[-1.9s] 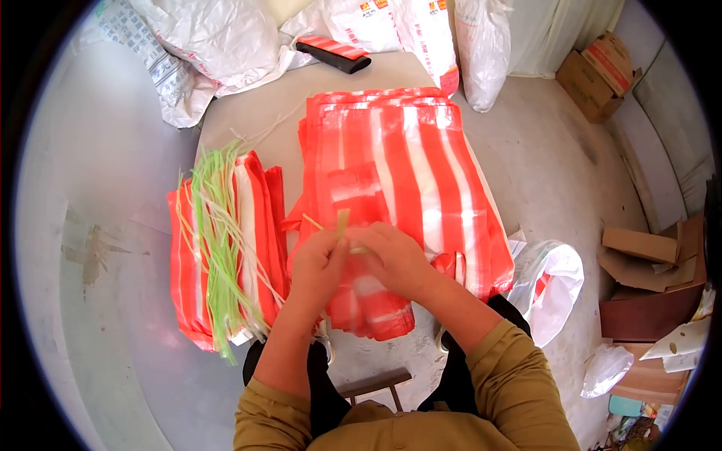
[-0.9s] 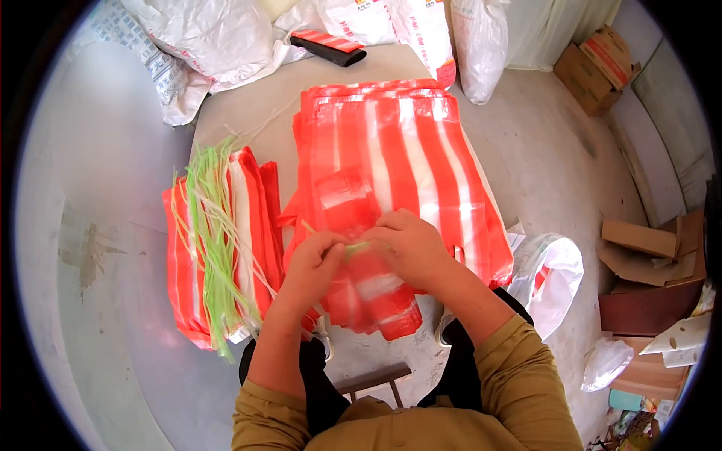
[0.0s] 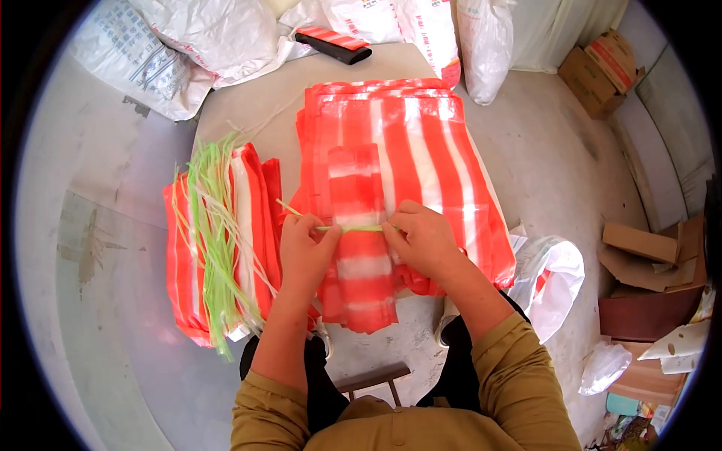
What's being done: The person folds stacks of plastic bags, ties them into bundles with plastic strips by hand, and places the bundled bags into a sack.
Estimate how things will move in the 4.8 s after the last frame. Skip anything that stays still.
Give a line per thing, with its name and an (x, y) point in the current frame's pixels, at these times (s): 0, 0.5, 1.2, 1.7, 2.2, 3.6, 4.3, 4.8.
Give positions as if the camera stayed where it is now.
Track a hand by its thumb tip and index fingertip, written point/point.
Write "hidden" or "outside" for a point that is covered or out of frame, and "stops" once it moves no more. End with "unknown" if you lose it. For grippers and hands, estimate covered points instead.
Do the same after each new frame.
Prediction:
folded bundle of red-and-white striped bags: (361, 239) (362, 242) (363, 258) (363, 260) (361, 260) (355, 258) (453, 302) (555, 295)
green plastic tying strip: (359, 229) (351, 233) (363, 233) (360, 224) (356, 225) (359, 258) (443, 303) (548, 294)
left hand: (337, 230)/(323, 232) (333, 227)/(322, 232) (357, 247)/(360, 225) (355, 242)/(351, 240) (351, 244)/(350, 244) (332, 246)/(339, 226) (310, 267)/(323, 216) (274, 295)/(282, 272)
right hand: (390, 228)/(392, 228) (368, 238)/(374, 241) (363, 244)/(360, 238) (364, 250)/(363, 240) (365, 242)/(357, 229) (371, 241)/(386, 200) (475, 341)/(475, 293) (541, 313)/(542, 301)

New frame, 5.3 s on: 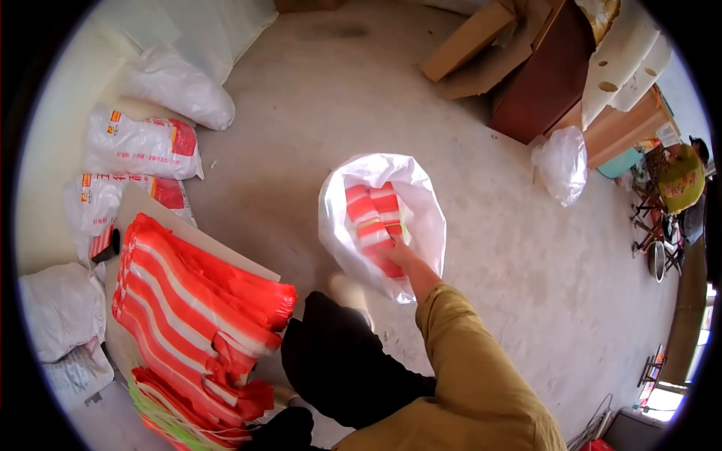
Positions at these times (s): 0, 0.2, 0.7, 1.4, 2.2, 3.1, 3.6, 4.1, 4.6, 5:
folded bundle of red-and-white striped bags: (367, 224) (363, 224) (359, 220) (352, 229) (352, 229) (352, 229) (352, 229) hidden hidden hidden
open white woven sack: (382, 225) (382, 225) (382, 225) (380, 227) (364, 224) (359, 225) (357, 215) stops

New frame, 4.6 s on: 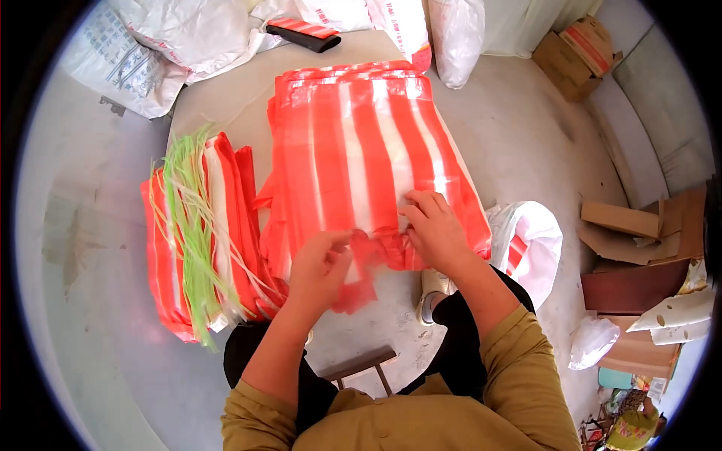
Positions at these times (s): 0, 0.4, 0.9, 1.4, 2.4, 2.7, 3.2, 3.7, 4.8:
left hand: (347, 256)/(346, 237) (373, 250)/(375, 228) (358, 242)/(366, 225) (308, 216)/(288, 194) (323, 254)/(300, 212) (338, 210)/(327, 183) (355, 229)/(366, 204) (378, 236)/(377, 202) (366, 220)/(373, 204)
right hand: (412, 226)/(402, 214) (414, 215)/(406, 205) (401, 216)/(395, 196) (407, 195)/(395, 192) (398, 243)/(390, 236) (400, 248)/(391, 240) (402, 241)/(393, 230) (394, 216)/(387, 205) (460, 193)/(464, 167)

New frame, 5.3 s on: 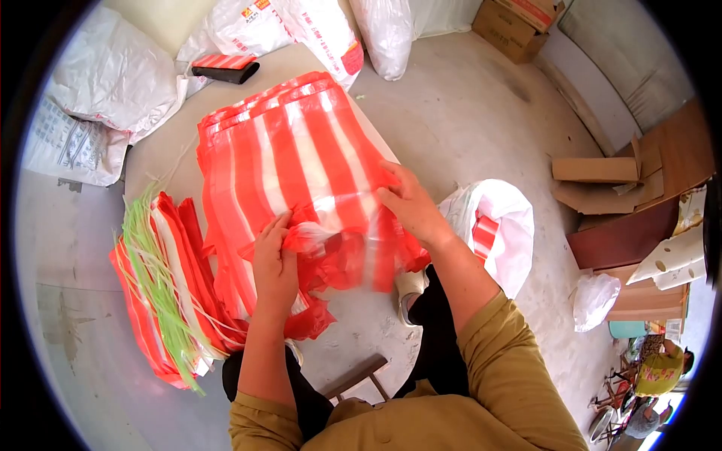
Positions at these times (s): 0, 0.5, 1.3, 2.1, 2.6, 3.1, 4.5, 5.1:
left hand: (289, 244)/(291, 224) (281, 240)/(284, 215) (277, 234)/(284, 224) (279, 241)/(282, 212) (275, 233)/(282, 221) (273, 231)/(281, 223) (270, 228)/(278, 218) (267, 228)/(276, 215)
right hand: (379, 190)/(383, 164) (384, 193)/(388, 167) (380, 204)/(387, 180) (382, 211)/(390, 186) (378, 202)/(390, 182) (377, 192)/(384, 173) (370, 192)/(361, 195) (371, 191)/(355, 198)

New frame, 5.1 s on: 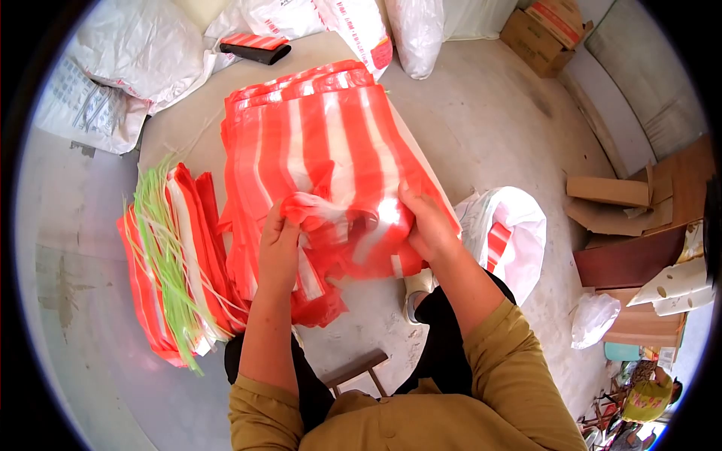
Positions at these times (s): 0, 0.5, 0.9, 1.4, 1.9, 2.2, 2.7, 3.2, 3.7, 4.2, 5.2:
left hand: (293, 209)/(303, 196) (302, 213)/(310, 202) (315, 230)/(322, 209) (324, 244)/(331, 233) (324, 246)/(333, 232) (324, 249)/(335, 235) (327, 257)/(342, 240) (329, 257)/(346, 241) (327, 247)/(338, 235) (331, 236)/(330, 220) (317, 236)/(327, 213)
right hand: (402, 183)/(384, 189) (410, 209)/(398, 203) (413, 238)/(412, 212) (432, 239)/(426, 222) (384, 203)/(370, 199) (376, 210)/(352, 198) (348, 215)/(348, 201) (348, 220)/(348, 204) (370, 243)/(356, 228) (351, 220)/(353, 215) (359, 228)/(339, 208)

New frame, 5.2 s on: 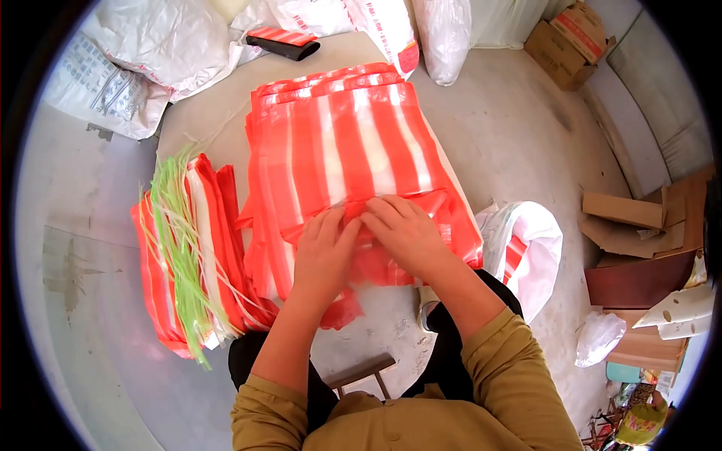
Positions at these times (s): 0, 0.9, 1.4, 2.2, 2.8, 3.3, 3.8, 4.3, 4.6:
sheaf of red-and-white striped bags: (347, 166) (351, 183) (350, 208) (350, 204) (353, 199) stops
left hand: (343, 240)/(354, 218) (320, 255)/(332, 235) (329, 308)/(344, 276) (306, 256)/(300, 258) (298, 253)/(288, 242) (294, 249)/(282, 246) (306, 278)/(312, 252) (306, 273)/(309, 244) (308, 269)/(309, 238)
right hand: (385, 235)/(367, 214) (388, 250)/(368, 232) (393, 287)/(378, 278) (421, 252)/(419, 232) (425, 230)/(427, 212) (427, 227)/(421, 220) (435, 249)/(421, 221) (438, 241)/(420, 222) (444, 239)/(424, 220)

